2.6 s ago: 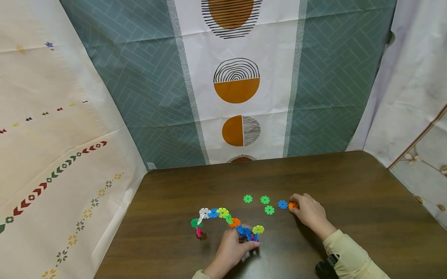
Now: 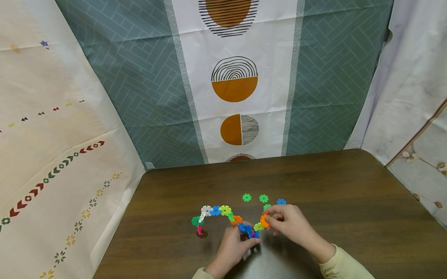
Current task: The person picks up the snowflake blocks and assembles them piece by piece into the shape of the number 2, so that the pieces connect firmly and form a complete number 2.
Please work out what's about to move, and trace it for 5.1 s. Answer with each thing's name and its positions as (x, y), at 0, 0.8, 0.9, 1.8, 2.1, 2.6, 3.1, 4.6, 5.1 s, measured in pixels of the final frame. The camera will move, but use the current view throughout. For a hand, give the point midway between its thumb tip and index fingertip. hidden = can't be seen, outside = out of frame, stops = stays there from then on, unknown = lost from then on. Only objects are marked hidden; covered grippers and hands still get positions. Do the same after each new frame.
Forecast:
blue snowflake block: (281, 202) (281, 202) (281, 202) (281, 202) (281, 202) (281, 202) (281, 203) (277, 215) (271, 214)
right hand: (262, 219) (260, 224) (260, 225) (261, 229) (261, 229) (264, 217) (276, 206) (275, 213) (271, 213)

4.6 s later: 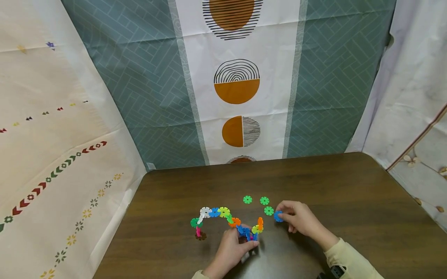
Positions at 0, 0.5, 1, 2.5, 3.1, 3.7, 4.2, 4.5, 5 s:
blue snowflake block: (278, 216) (273, 215) (269, 216) (263, 218) stops
green snowflake block: (269, 211) (269, 211) (269, 211) (269, 211) (269, 211) (270, 213) (273, 218) (273, 220) (273, 216)
right hand: (276, 215) (272, 215) (268, 215) (266, 210) (267, 211) (267, 214) (272, 219) (273, 220) (271, 216)

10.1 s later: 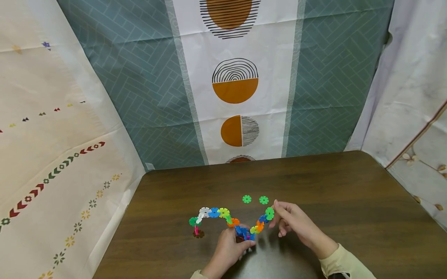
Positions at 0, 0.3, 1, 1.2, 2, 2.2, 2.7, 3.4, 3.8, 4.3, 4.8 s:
green snowflake block: (264, 200) (264, 200) (264, 200) (263, 201) (270, 210) (270, 211) (273, 213) (274, 209) (275, 204) (274, 205) (272, 207)
right hand: (269, 209) (268, 208) (261, 201) (262, 202) (269, 213) (270, 214) (270, 216) (272, 210) (274, 205) (274, 205) (270, 206)

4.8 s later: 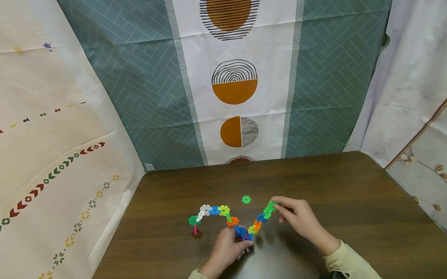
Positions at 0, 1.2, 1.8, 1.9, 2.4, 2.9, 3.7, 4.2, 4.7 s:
multicolored snowflake block chain: (230, 220) (226, 220) (225, 222) (225, 222) (224, 221) (224, 221) (215, 218) (215, 219) (219, 221)
orange snowflake block: (257, 225) (256, 225) (255, 225) (256, 226) (255, 225) (254, 224) (245, 219) (245, 220) (247, 222)
blue snowflake block: (262, 219) (260, 217) (259, 218) (259, 219) (258, 218) (258, 217) (248, 211) (248, 213) (252, 215)
green snowflake block: (267, 213) (265, 211) (265, 212) (265, 213) (264, 211) (263, 210) (252, 204) (254, 206) (257, 210)
green snowflake block: (271, 207) (270, 205) (269, 206) (269, 207) (268, 205) (267, 204) (256, 197) (258, 200) (262, 204)
green snowflake block: (246, 199) (246, 199) (246, 199) (246, 199) (248, 202) (254, 209) (267, 205) (270, 197) (269, 199)
left hand: (250, 240) (248, 238) (248, 239) (248, 239) (247, 238) (247, 238) (239, 233) stops
right hand: (269, 206) (266, 204) (249, 200) (247, 200) (246, 206) (252, 208) (266, 206) (267, 197) (265, 197)

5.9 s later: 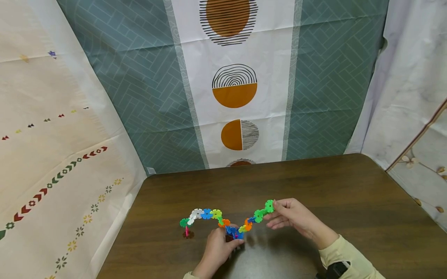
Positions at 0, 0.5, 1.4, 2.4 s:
multicolored snowflake block chain: (223, 222) (223, 224) (229, 216) (253, 224)
orange snowflake block: (248, 226) (248, 226) (255, 230) (266, 247)
blue snowflake block: (253, 219) (253, 220) (261, 225) (273, 245)
green snowflake block: (258, 215) (259, 216) (268, 221) (280, 242)
green snowflake block: (264, 212) (264, 212) (274, 217) (287, 239)
green snowflake block: (270, 206) (269, 207) (280, 214) (292, 235)
left hand: (240, 237) (240, 237) (239, 243) (246, 249)
right hand: (266, 209) (266, 211) (276, 212) (287, 233)

